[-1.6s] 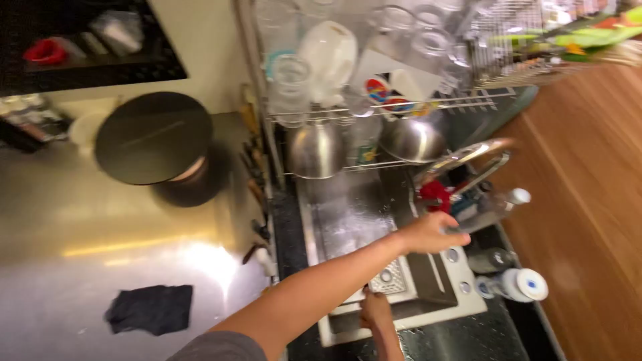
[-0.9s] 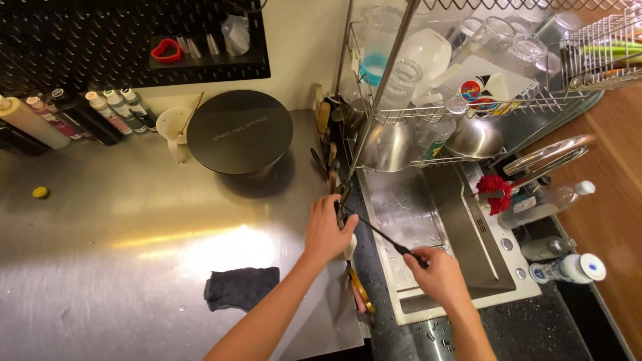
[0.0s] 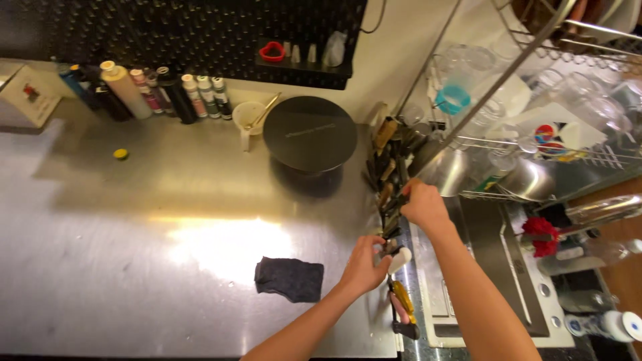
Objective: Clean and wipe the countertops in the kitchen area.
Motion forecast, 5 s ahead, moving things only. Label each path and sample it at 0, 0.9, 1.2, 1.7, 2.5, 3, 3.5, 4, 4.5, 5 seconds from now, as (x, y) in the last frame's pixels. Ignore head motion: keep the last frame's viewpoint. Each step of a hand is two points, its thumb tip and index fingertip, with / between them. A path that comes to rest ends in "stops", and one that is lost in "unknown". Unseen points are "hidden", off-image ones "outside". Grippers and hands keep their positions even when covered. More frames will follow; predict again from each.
black-topped cake turntable: (310, 134) (310, 134) (310, 134) (301, 138) (318, 150) (297, 168) (45, 195) (164, 196) (312, 158) (335, 133)
left hand: (389, 259)/(380, 241) (351, 246)/(344, 237) (339, 247)/(323, 233) (263, 293)/(262, 283) (88, 313)/(97, 309) (0, 257)/(12, 253) outside outside (40, 242)/(53, 237) (76, 247)/(80, 243)
right hand: (407, 205)/(406, 194) (379, 214)/(395, 202) (360, 212)/(375, 195) (328, 154)/(324, 162) (342, 170)/(333, 173) (317, 183)/(309, 188) (60, 213)/(73, 214) (182, 219)/(187, 213) (326, 176)/(325, 173) (347, 148)/(336, 138)

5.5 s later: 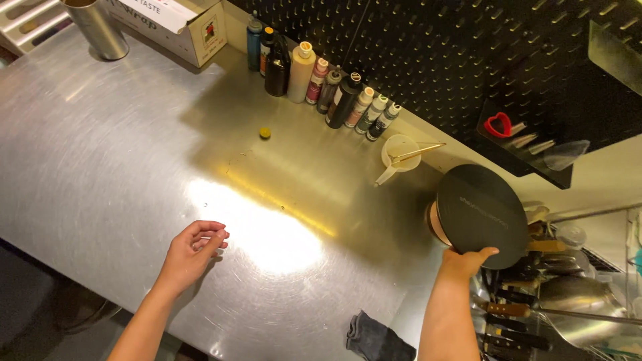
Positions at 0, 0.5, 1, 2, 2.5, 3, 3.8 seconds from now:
white measuring cup with brush: (400, 153) (400, 153) (400, 153) (410, 169) stops
small yellow-green citrus piece: (265, 132) (265, 132) (265, 132) (265, 132) (265, 132) (237, 131) (215, 327)
left hand: (223, 236)/(224, 230) (213, 242)/(216, 235) (256, 236)/(256, 230) (244, 232)/(244, 230) (130, 204)/(112, 191) (20, 284)/(12, 277) (210, 336)/(203, 322)
right hand: (501, 250)/(486, 233) (500, 249)/(486, 236) (412, 213)/(406, 209) (427, 186)/(435, 187) (290, 155)/(306, 143) (223, 132)/(236, 116) (192, 338)/(217, 314)

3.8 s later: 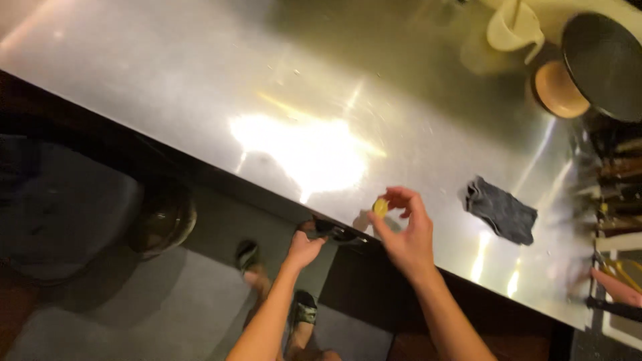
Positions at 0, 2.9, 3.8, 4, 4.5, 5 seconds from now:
dark gray cleaning cloth: (501, 211) (501, 211) (501, 211) (501, 211) (495, 180) (574, 256)
steel refrigerator door: (323, 230) (270, 231) hidden hidden hidden hidden
left hand: (328, 238)/(314, 230) (314, 299)/(298, 280) (253, 161)/(251, 156) (258, 152)/(257, 148) (295, 163)/(296, 156) (395, 181)/(394, 174)
right hand: (370, 214)/(390, 190) (327, 283)/(335, 272) (409, 203)/(431, 196) (427, 210)/(449, 211) (462, 180)/(481, 188) (540, 244)/(569, 245)

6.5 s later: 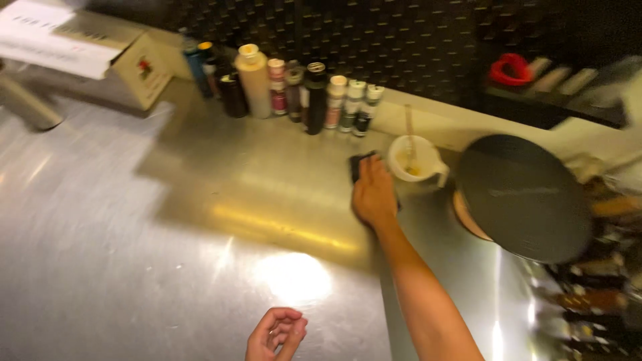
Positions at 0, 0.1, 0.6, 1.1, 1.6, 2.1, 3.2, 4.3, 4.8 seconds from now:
dark gray cleaning cloth: (369, 175) (370, 167) (227, 160) (132, 171) (137, 166) (144, 149) (110, 123) outside outside
left hand: (302, 323)/(298, 317) (292, 318)/(289, 312) (152, 326)/(154, 321) (6, 224)/(20, 217) (116, 150)/(106, 132) (186, 111)/(183, 97) outside outside outside
right hand: (358, 183)/(368, 160) (349, 166)/(367, 148) (218, 172)/(218, 150) (142, 188)/(149, 162) (146, 180)/(157, 152) (152, 170)/(163, 141) (118, 129)/(133, 104) outside outside

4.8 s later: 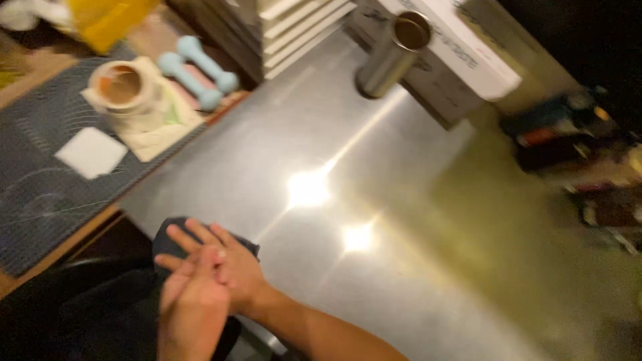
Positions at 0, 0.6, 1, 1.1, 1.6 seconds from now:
dark gray cleaning cloth: (201, 249) (412, 257) (547, 334) outside outside
left hand: (205, 254)/(215, 255) (331, 317)/(340, 318) outside outside outside
right hand: (199, 273)/(176, 244) (399, 268)/(408, 241) (534, 345)/(544, 322) outside outside

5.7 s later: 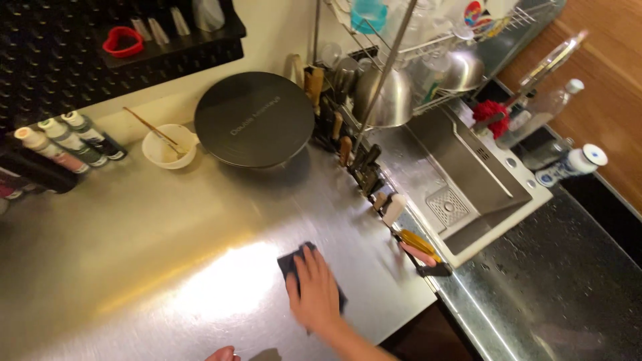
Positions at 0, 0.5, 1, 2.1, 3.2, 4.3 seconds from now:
slim metal spatula: hidden hidden (309, 176) (359, 167) (355, 127) hidden
right hand: (295, 272)/(301, 255) (279, 149)/(285, 131) (325, 204)/(328, 204) (365, 161)/(367, 152) (373, 157)/(367, 160) (361, 167)/(360, 163)

